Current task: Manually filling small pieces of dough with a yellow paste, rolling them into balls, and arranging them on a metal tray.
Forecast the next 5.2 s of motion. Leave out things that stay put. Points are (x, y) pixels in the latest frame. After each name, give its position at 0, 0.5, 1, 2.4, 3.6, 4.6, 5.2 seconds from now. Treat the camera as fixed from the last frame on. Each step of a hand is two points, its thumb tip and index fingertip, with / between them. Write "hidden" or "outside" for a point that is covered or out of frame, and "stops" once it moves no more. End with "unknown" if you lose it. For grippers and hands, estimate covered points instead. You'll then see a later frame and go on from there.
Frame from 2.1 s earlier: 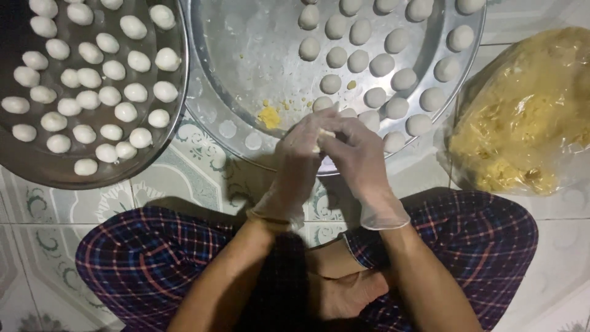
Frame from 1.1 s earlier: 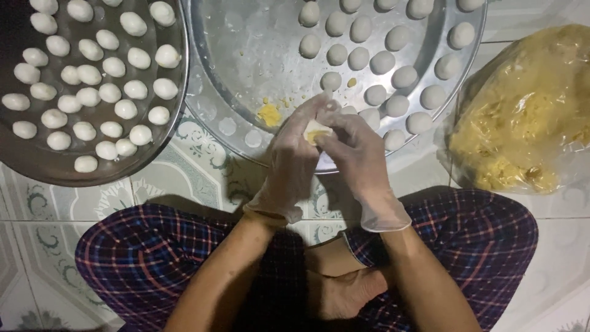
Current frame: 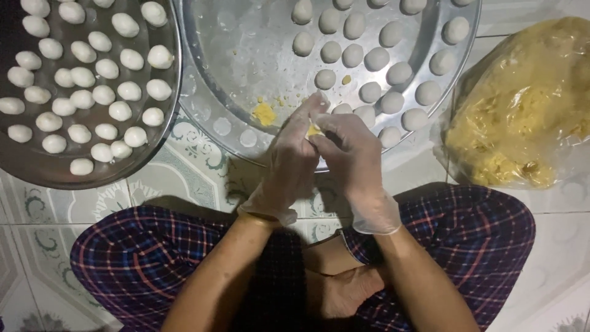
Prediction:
left hand: (316, 121)/(324, 101) (315, 130)/(326, 108) (323, 125)/(324, 130) (319, 133)/(318, 115) (328, 132)/(319, 113) (305, 128)/(315, 103) (330, 131)/(319, 129)
right hand: (312, 139)/(319, 124) (312, 140)/(318, 127) (308, 137)/(310, 137) (312, 139)/(311, 136) (314, 139)/(312, 128) (320, 134)/(313, 120) (320, 136)/(316, 121)

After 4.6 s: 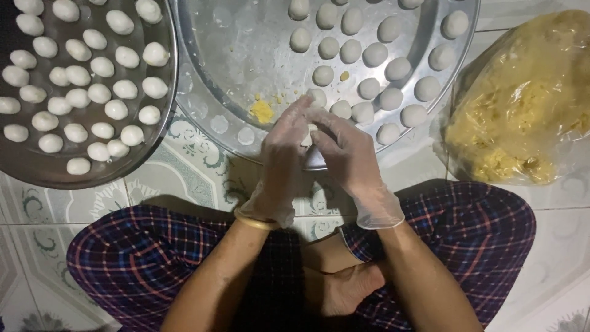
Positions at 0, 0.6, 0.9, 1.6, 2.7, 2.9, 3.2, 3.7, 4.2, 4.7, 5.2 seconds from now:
left hand: (301, 125)/(311, 100) (326, 129)/(315, 126) (324, 130)/(314, 127) (319, 142)/(316, 118) (330, 141)/(323, 124) (332, 138)/(324, 126) (330, 137)/(324, 126) (309, 131)/(322, 110) (316, 129)/(327, 109) (312, 135)/(326, 109) (314, 131)/(332, 110)
right hand: (316, 132)/(309, 118) (316, 133)/(313, 119) (316, 134)/(315, 121) (316, 134)/(313, 123) (313, 133)/(308, 127) (314, 132)/(309, 127) (315, 131)/(310, 128) (317, 127)/(311, 133) stops

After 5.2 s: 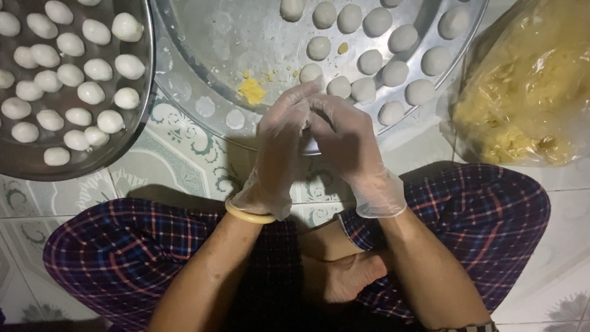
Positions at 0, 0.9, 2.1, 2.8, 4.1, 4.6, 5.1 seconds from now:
white dough piece with yellow filling: (305, 122) (307, 122) hidden (309, 120) (302, 105) (295, 112) (297, 104)
left hand: (307, 110)/(327, 87) (310, 113)/(323, 92) (304, 115)/(319, 90) (328, 126)/(329, 99) (324, 91)/(314, 91) (316, 97)/(305, 101) (306, 116)/(303, 81)
right hand: (311, 109)/(304, 114) (311, 110)/(311, 122) (313, 120)/(307, 105) (316, 106)/(310, 112) (304, 109)/(308, 95) (303, 108)/(298, 105) (301, 107)/(298, 93)

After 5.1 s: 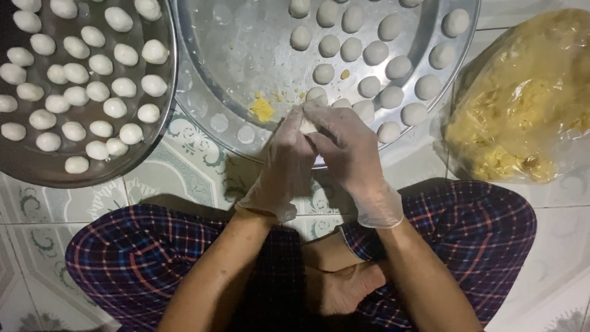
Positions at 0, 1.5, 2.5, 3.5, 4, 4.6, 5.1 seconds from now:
left hand: (316, 135)/(314, 105) (326, 125)/(321, 121) (320, 128)/(322, 119) (313, 128)/(326, 113) (311, 127)/(324, 110) (320, 134)/(328, 110) (320, 135)/(327, 113)

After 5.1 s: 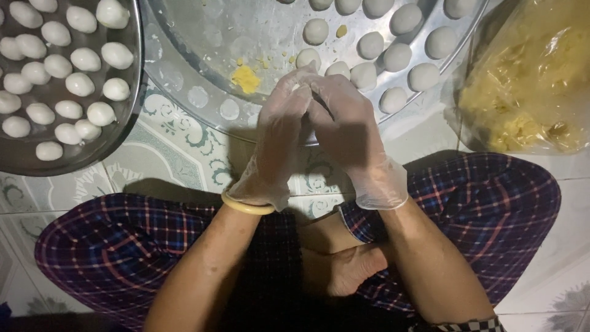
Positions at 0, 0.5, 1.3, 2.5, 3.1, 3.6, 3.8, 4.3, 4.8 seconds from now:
white dough piece with yellow filling: hidden hidden hidden hidden hidden (313, 95) (310, 91) (297, 87) (301, 79)
left hand: (311, 105)/(319, 77) (316, 102)/(321, 76) (307, 99)/(318, 72) (305, 91)/(319, 69) (305, 93)/(319, 71) (303, 92)/(320, 71) (303, 93)/(316, 66) (317, 78)/(306, 65) (314, 86)/(304, 67)
right hand: (307, 89)/(302, 87) (305, 88)/(302, 87) (308, 88)/(303, 87) (309, 85)/(302, 87) (311, 86)/(305, 85) (311, 92)/(306, 88) (311, 95)/(307, 85) (316, 91)/(306, 71) (302, 96)/(306, 60)

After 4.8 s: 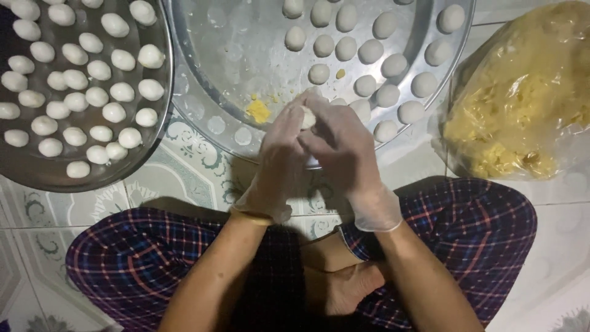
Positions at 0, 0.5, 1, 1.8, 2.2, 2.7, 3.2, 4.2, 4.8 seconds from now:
white dough piece with yellow filling: (307, 118) (316, 116) (330, 125) (337, 132) (341, 133) (334, 136) (332, 133) hidden hidden
left hand: (318, 124)/(309, 109) (328, 125)/(305, 94) (338, 139)/(330, 103) (329, 131)/(327, 113) (333, 131)/(330, 109) (329, 123)/(331, 106) (328, 131)/(330, 108) stops
right hand: (308, 131)/(311, 103) (315, 119)/(317, 98) (330, 112)/(314, 108) (342, 112)/(336, 126) (345, 105)/(335, 121) (338, 110)/(331, 123) (337, 114)/(326, 123) stops

